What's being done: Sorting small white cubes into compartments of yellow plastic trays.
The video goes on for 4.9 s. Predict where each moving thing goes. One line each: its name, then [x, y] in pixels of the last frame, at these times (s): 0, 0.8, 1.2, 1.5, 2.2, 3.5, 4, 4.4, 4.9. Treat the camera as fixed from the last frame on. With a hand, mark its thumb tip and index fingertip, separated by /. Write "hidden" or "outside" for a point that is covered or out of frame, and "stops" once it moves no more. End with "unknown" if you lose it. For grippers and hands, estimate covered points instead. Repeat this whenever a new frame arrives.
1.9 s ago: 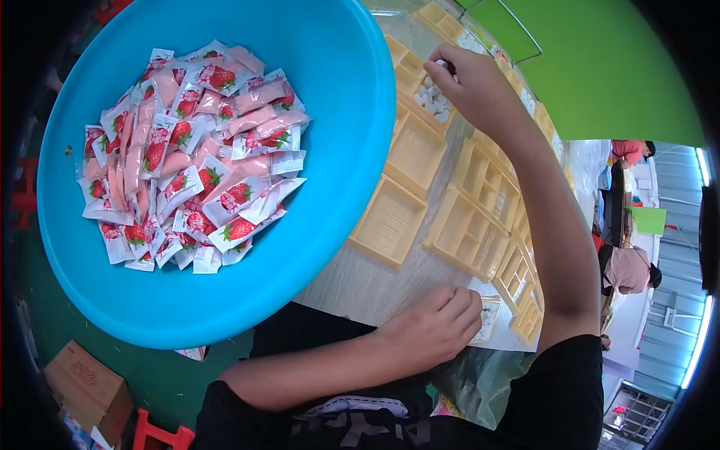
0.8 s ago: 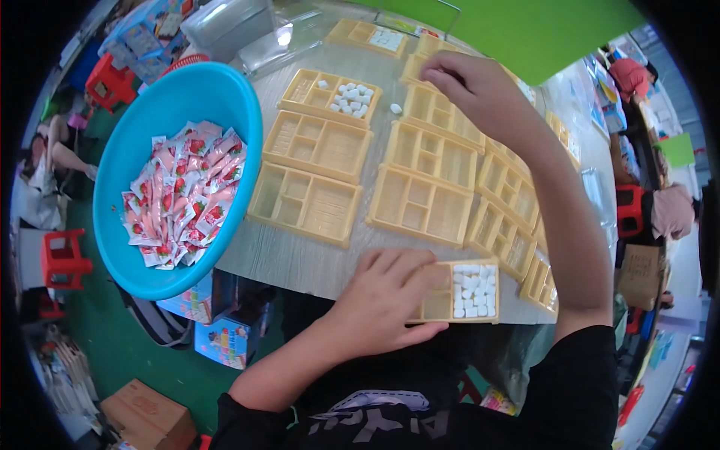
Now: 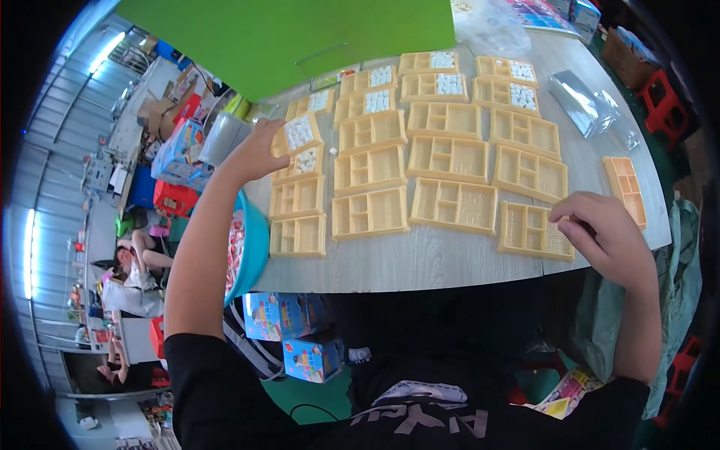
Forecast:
yellow tray with white cubes: [295, 136] [305, 133] [309, 129] stops
small white cube: [333, 151] [333, 151] [333, 151] [334, 150] [375, 123] hidden hidden hidden hidden
left hand: [285, 159]/[282, 119] [296, 153]/[301, 123] [317, 153]/[322, 140] [326, 157]/[328, 148] [376, 127]/[369, 122] [290, 163]/[287, 160] [310, 137]/[303, 135] [377, 123]/[367, 120] [300, 153]/[293, 152]
right hand: [564, 224]/[559, 219] [575, 232]/[570, 225] [567, 234]/[563, 227] [565, 240]/[560, 234] [383, 102]/[394, 106] [388, 124]/[393, 126] [422, 128]/[425, 131] [438, 140]/[439, 140] [427, 159]/[429, 158]

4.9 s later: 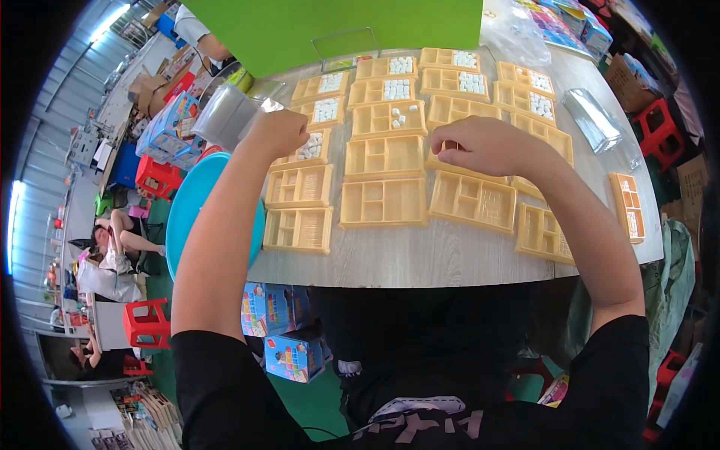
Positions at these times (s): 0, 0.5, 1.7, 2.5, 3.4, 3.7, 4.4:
yellow tray with white cubes: [303, 148] [303, 148] [307, 138] [404, 258] [408, 254] stops
left hand: [303, 135]/[296, 134] [312, 138]/[309, 136] [331, 279]/[326, 261] [332, 261]/[333, 246] [414, 285]/[418, 255] stops
right hand: [447, 152]/[446, 152] [377, 148]/[383, 147] [334, 145]/[318, 110] [449, 280]/[430, 229] [448, 285]/[442, 257] [449, 270]/[445, 244] [454, 267]/[448, 244]

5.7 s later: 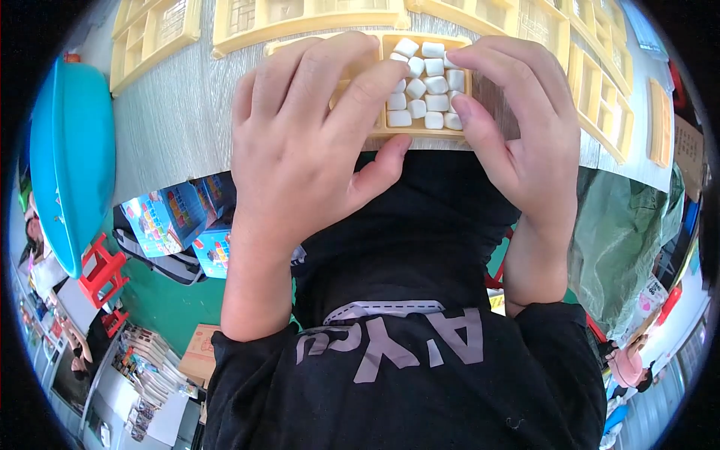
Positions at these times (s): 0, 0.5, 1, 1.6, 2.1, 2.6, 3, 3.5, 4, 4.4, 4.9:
left hand: [377, 128]/[389, 73] [385, 133]/[400, 63] [400, 139]/[409, 60] [408, 138]/[408, 61] [405, 139]/[393, 45] [403, 134]/[364, 17] [395, 135]/[378, 23] [392, 132]/[404, 75] [394, 128]/[399, 54] [395, 127]/[391, 41] [390, 131]/[392, 67]

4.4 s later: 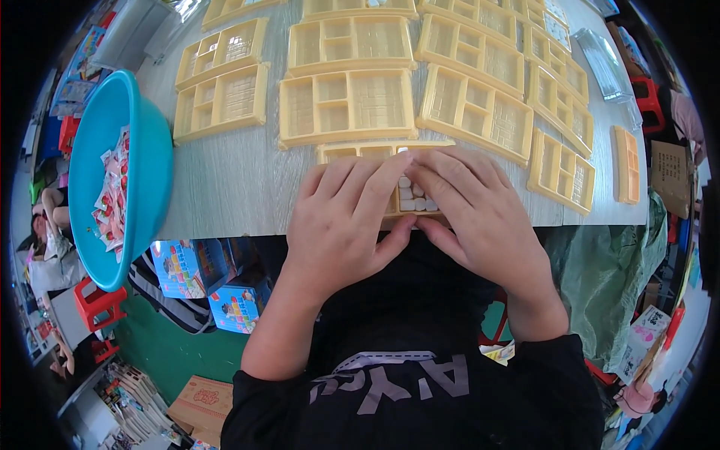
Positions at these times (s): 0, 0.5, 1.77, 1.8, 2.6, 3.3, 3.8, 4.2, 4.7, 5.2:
small white cube: outside outside outside outside outside outside outside outside outside [441, 71]
left hand: [404, 211]/[405, 150] [400, 214]/[404, 168] [395, 214]/[405, 180] [396, 214]/[405, 182] [398, 216]/[406, 179] [397, 218]/[424, 180] [402, 218]/[415, 171] [411, 218]/[423, 168] [410, 219]/[423, 175] [410, 218]/[411, 151]
right hand: [427, 224]/[413, 166] [459, 215]/[456, 171] [450, 216]/[442, 187] [450, 216]/[443, 185] [435, 215]/[431, 173] [483, 185]/[478, 165] [482, 158]/[477, 136] outside outside [455, 72]/[457, 52]

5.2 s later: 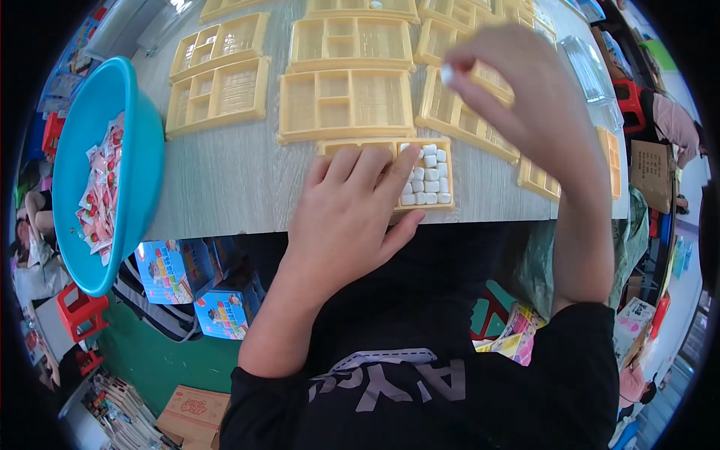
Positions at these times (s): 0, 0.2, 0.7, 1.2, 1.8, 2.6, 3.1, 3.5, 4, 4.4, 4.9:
small white cube: [448, 74] [465, 176] [451, 165] [445, 167] [439, 157] [432, 161] hidden hidden hidden hidden hidden
left hand: [409, 215]/[413, 149] [413, 213]/[419, 150] [410, 213]/[415, 149] [411, 212]/[415, 151] [411, 213]/[417, 155] [403, 213]/[410, 162] [408, 211]/[416, 165] [411, 214]/[419, 166] [418, 214]/[428, 166] stops
right hand: [460, 76]/[462, 58] [474, 179]/[466, 158] [461, 172]/[451, 151] [455, 180]/[452, 159] [455, 161]/[451, 143] [445, 167]/[445, 154] [447, 164]/[451, 153] [452, 164]/[457, 153] [453, 166]/[459, 155] [454, 154]/[457, 144] [452, 160]/[459, 151]

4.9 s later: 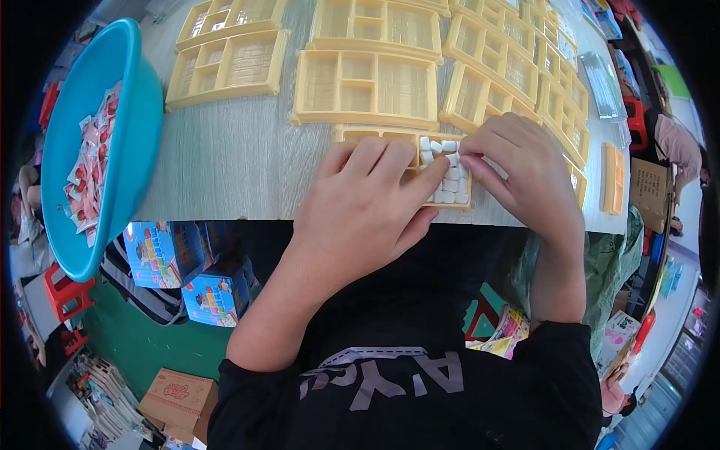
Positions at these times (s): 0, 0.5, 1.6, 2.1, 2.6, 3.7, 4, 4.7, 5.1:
yellow tray with white cubes: [405, 166] [408, 169] [406, 170] [408, 169] [405, 170] [405, 183] [401, 183] [395, 179] [366, 171]
small white cube: hidden outside [443, 26] [439, 156] [435, 159] hidden hidden hidden hidden
left hand: [426, 208]/[442, 166] [426, 211]/[445, 167] [421, 214]/[431, 143] [418, 206]/[418, 119] [414, 205]/[418, 120] [408, 218]/[422, 155] [402, 221]/[421, 163] [287, 201]/[274, 157] [241, 186]/[225, 148]
right hand: [467, 161]/[475, 151] [424, 0]/outside [448, 33]/[450, 24] [445, 160]/[450, 147] [452, 164]/[456, 154] [449, 229]/[440, 155] [451, 223]/[433, 149] [447, 222]/[431, 140] [431, 208]/[404, 123]

